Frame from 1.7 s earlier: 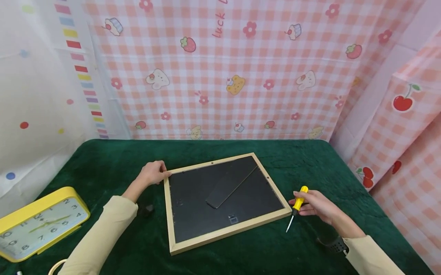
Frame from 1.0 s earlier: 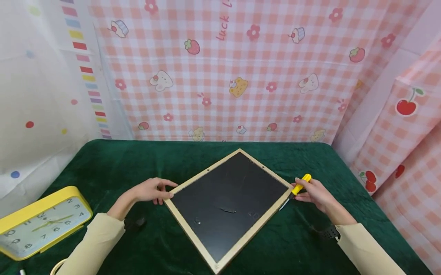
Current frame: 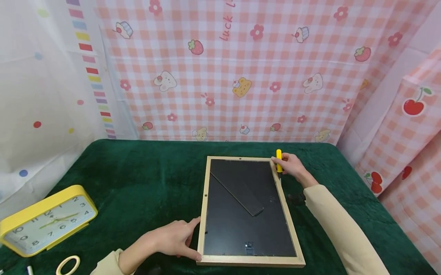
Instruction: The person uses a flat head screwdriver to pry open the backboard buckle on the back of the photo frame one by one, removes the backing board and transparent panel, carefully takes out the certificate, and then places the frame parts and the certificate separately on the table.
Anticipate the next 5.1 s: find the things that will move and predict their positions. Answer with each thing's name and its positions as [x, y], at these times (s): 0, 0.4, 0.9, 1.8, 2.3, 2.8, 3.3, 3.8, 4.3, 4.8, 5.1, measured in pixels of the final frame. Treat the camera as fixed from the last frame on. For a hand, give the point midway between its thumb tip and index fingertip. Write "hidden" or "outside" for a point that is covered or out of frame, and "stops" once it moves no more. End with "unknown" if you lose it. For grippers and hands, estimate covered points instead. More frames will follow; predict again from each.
yellow-handled screwdriver: [280, 168] [281, 169] [290, 161] [238, 216] [233, 219] [233, 220] [234, 222] [234, 223] [234, 223] stops
left hand: [204, 230] [202, 228] [202, 204] [207, 196] stops
right hand: [271, 159] [272, 158] [287, 153] [242, 205] [238, 210] [237, 211] stops

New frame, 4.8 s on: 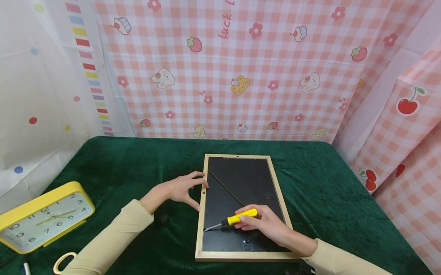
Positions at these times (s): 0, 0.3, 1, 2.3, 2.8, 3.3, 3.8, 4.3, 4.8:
light wooden photo frame: [244, 205] [244, 205] [244, 205] [244, 205] [244, 205] [244, 205] [239, 198] [234, 198] [235, 198]
yellow-handled screwdriver: [232, 220] [230, 218] [220, 216] [204, 209] [218, 208] [273, 185] [284, 191] [292, 195] [291, 200]
black backing board: [244, 200] [244, 200] [244, 200] [244, 200] [244, 200] [244, 200] [239, 197] stops
left hand: [205, 195] [205, 195] [205, 195] [205, 195] [205, 195] [205, 196] [201, 200] [208, 206] [187, 174]
right hand: [236, 212] [233, 208] [219, 210] [198, 211] [217, 200] [273, 175] [283, 178] [293, 183] [293, 187]

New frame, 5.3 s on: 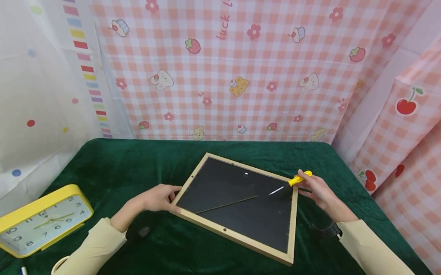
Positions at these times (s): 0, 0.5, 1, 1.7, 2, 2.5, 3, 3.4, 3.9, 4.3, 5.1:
yellow-handled screwdriver: [292, 183] [283, 171] [282, 168] [227, 184] [219, 187] [220, 187] [217, 186] [215, 185] [213, 183] [207, 180] [192, 173]
left hand: [183, 195] [188, 219] [187, 202] [191, 191] unknown
right hand: [292, 172] [282, 162] [282, 158] [231, 176] [223, 180] [224, 181] [221, 180] [218, 179] [215, 177] [206, 174] [188, 171]

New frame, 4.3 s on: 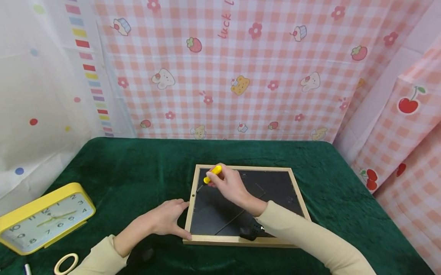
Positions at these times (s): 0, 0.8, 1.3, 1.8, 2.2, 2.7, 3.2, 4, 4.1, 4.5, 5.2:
light wooden photo frame: [248, 203] [248, 203] [248, 203] [248, 203] [248, 203] [248, 204] [244, 209] [237, 214] stops
yellow-handled screwdriver: [208, 179] [193, 172] [201, 174] [244, 159] [294, 169] [331, 191] [333, 205] [334, 210] [334, 211] [333, 210] [337, 211]
black backing board: [243, 212] [243, 212] [243, 212] [243, 212] [243, 212] [250, 203] [245, 206] [238, 211] stops
left hand: [193, 216] [193, 215] [192, 216] [193, 216] [196, 217] [195, 225] [189, 234] [181, 240] [180, 240] [179, 240] [186, 186]
right hand: [208, 172] [189, 169] [200, 168] [242, 155] [293, 160] [333, 183] [334, 197] [339, 203] [339, 204] [338, 202] [281, 190]

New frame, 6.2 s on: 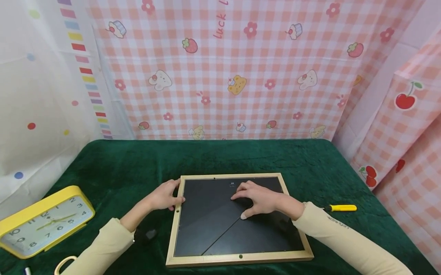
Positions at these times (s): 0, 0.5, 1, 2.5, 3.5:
black backing board: [236, 215] [237, 219] [236, 219] [247, 216] [250, 217]
right hand: [234, 205] [234, 208] [234, 207] [247, 203] [291, 183]

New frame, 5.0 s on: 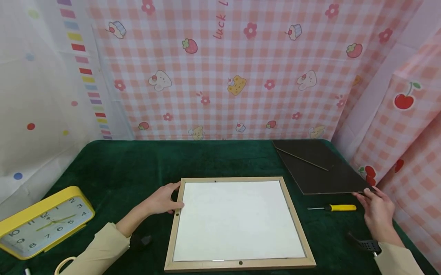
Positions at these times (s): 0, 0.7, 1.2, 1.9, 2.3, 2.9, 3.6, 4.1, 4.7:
white certificate sheet: [236, 219] [236, 219] [236, 219] [236, 219] [236, 219] [236, 219] [236, 219] [237, 211] [237, 208]
right hand: [359, 183] [353, 188] [349, 181] [265, 191] [217, 223] [189, 244] [184, 249] [185, 252] [189, 228]

